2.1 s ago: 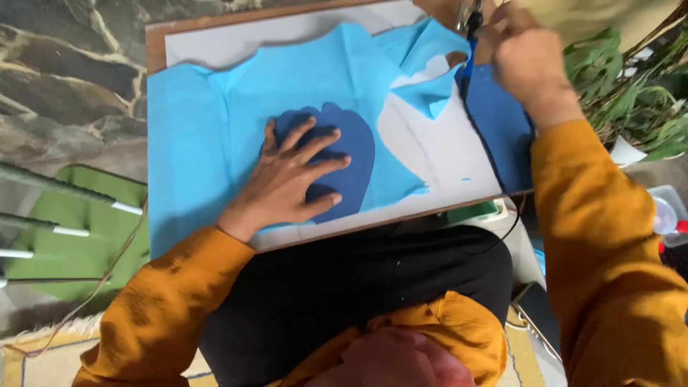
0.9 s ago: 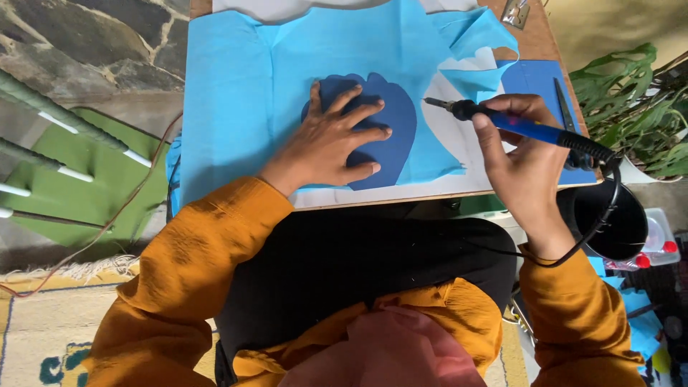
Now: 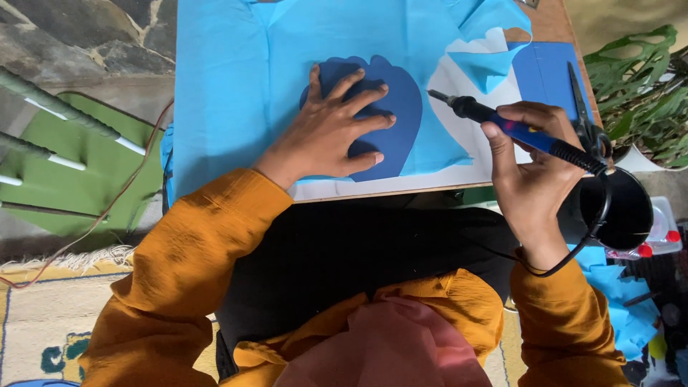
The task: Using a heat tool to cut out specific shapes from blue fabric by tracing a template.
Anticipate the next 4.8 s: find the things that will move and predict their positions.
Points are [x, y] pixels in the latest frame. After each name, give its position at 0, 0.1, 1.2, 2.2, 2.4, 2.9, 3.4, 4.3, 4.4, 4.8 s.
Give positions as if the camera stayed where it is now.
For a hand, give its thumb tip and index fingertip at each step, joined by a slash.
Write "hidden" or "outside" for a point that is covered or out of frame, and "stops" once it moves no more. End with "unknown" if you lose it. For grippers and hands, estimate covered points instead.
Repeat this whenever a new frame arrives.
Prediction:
blue and black soldering iron: [520, 132] [521, 131] [503, 138] [491, 174] [490, 180] [484, 196] [484, 206] [488, 219] stops
right hand: [482, 120]/[506, 112] [482, 121]/[505, 113] [461, 134]/[485, 123] [447, 159]/[472, 152] [444, 169]/[470, 160] [445, 188]/[464, 177] [445, 203]/[469, 188] [447, 214]/[468, 198] stops

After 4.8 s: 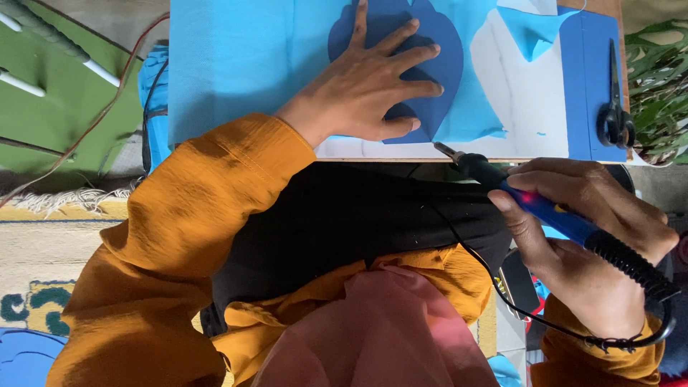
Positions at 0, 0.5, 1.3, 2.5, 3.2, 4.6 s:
blue and black soldering iron: [541, 207] [546, 212] [598, 87] [578, 34] [564, 15] outside
left hand: [414, 121]/[429, 89] [415, 119]/[431, 88] [400, 134]/[442, 82] [414, 134]/[445, 85] [415, 135]/[444, 89] [416, 139]/[450, 91]
right hand: [493, 198]/[523, 184] [494, 202]/[524, 185] [546, 71]/[579, 71] [529, 31]/[556, 35] [521, 9]/[547, 6] outside

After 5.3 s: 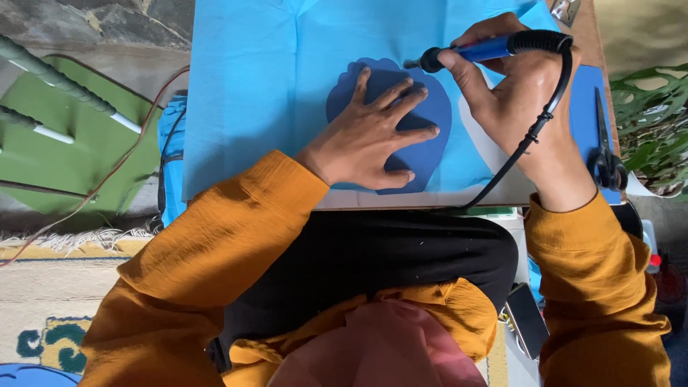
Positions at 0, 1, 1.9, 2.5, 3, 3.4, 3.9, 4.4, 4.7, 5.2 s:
blue and black soldering iron: [483, 51] [481, 54] [482, 42] [472, 42] [456, 38] [449, 39] [445, 42] [430, 44] [426, 43] [417, 56]
left hand: [406, 172]/[433, 129] [408, 172]/[433, 131] [410, 171]/[436, 128] [409, 172]/[435, 128] [410, 172]/[435, 128] [410, 172]/[433, 129] [416, 173]/[430, 130] stops
right hand: [444, 49]/[465, 43] [444, 54]/[467, 46] [446, 43]/[469, 41] [435, 43]/[455, 35] [421, 38]/[439, 28] [412, 42]/[428, 32] [409, 43]/[427, 32] [395, 46]/[413, 42] [391, 48]/[407, 40] [385, 59]/[402, 54]

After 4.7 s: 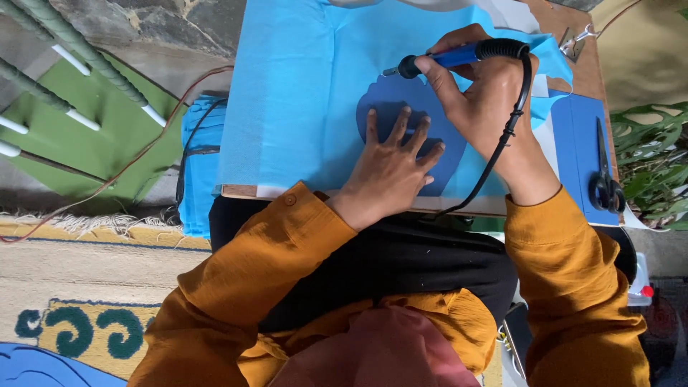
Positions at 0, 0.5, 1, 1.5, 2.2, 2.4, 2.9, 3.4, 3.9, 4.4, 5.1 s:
blue and black soldering iron: [454, 57] [445, 68] [443, 69] [437, 74] [432, 83] [430, 87] [430, 98] [430, 100] [416, 84] [416, 82] [425, 107]
left hand: [429, 177]/[437, 145] [428, 177]/[437, 144] [428, 169]/[435, 141] [425, 164]/[432, 140] [418, 171]/[432, 136] [419, 170]/[429, 137] [418, 165]/[430, 127] [415, 153]/[422, 131] [434, 175]/[424, 137] [432, 172]/[425, 142] [433, 175]/[413, 136]
right hand: [420, 58]/[436, 52] [414, 67]/[430, 65] [410, 73]/[427, 68] [407, 77]/[421, 73] [402, 91]/[414, 79] [399, 93]/[412, 81] [398, 104]/[410, 92] [398, 107]/[410, 96] [390, 88]/[405, 78] [389, 85]/[406, 77] [394, 113]/[407, 97]

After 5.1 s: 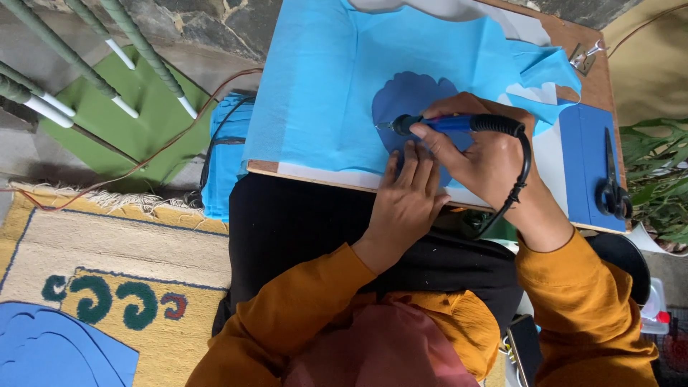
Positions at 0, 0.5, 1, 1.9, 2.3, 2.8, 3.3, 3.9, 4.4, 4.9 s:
blue and black soldering iron: [447, 125] [454, 133] [460, 141] [468, 153] [448, 134] [425, 110] [447, 140] [463, 149] [456, 144] [450, 138]
left hand: [448, 191]/[431, 153] [443, 190]/[432, 159] [438, 189]/[425, 166] [430, 186]/[420, 164] [428, 184]/[420, 161] [426, 185]/[420, 161] [422, 187]/[420, 160] [425, 186]/[419, 161] [420, 192]/[421, 159] [420, 192]/[423, 162]
right hand: [417, 128]/[431, 114] [423, 136]/[439, 123] [426, 144]/[441, 130] [432, 157]/[449, 143] [413, 134]/[428, 124] [397, 111]/[413, 100] [415, 143]/[429, 129] [428, 153]/[444, 141] [422, 147]/[436, 135] [416, 135]/[437, 128]

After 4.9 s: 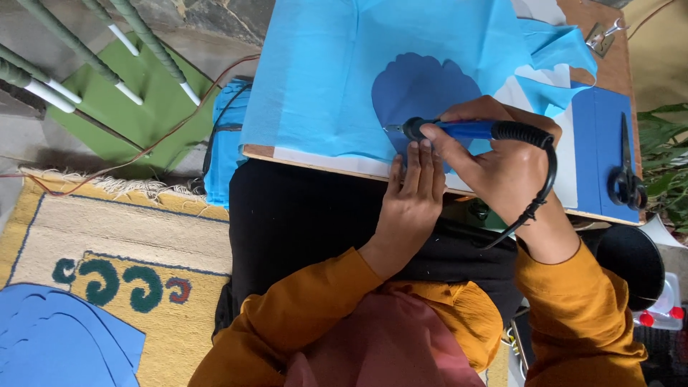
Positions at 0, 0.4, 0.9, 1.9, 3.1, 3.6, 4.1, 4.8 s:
blue and black soldering iron: [466, 129] [473, 140] [478, 140] [479, 141] [564, 239] [499, 220] [495, 219] [490, 204]
left hand: [430, 185]/[435, 153] [429, 182]/[431, 148] [424, 176]/[429, 152] [420, 177]/[429, 148] [407, 128]/[417, 135] [402, 140]/[413, 141] [383, 155]/[409, 143] [379, 144]/[411, 143]
right hand: [428, 125]/[451, 118] [435, 138]/[456, 128] [440, 137]/[460, 130] [440, 136]/[462, 131] [524, 220]/[551, 212] [461, 201]/[489, 200] [457, 201]/[484, 200] [451, 185]/[476, 186]

